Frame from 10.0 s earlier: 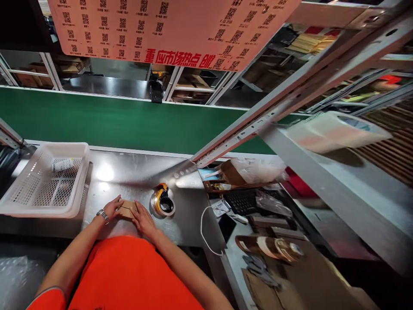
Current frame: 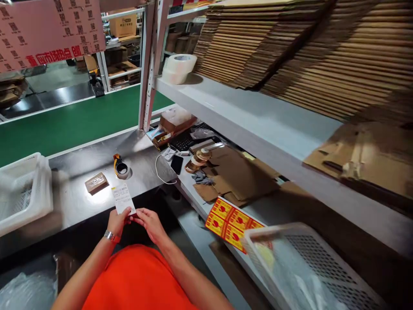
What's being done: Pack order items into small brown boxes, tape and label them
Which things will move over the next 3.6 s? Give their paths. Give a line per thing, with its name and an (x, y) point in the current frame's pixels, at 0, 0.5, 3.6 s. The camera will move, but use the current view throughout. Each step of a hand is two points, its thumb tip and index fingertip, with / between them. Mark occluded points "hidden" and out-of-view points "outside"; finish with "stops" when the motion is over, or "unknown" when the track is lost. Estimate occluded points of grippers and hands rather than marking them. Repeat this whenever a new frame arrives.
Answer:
white shipping label: (123, 200) (133, 204) (108, 190)
left hand: (134, 207)/(130, 209) (143, 212)/(139, 214) (100, 199)/(99, 187)
right hand: (136, 210)/(132, 212) (144, 217)/(141, 218) (109, 195)/(112, 197)

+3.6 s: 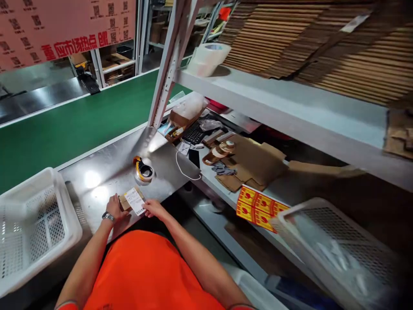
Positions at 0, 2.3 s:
small brown cardboard box: (130, 200) (140, 197)
left hand: (126, 212)/(119, 198) (138, 208)/(130, 193)
right hand: (138, 206)/(143, 208) (143, 187)/(140, 187)

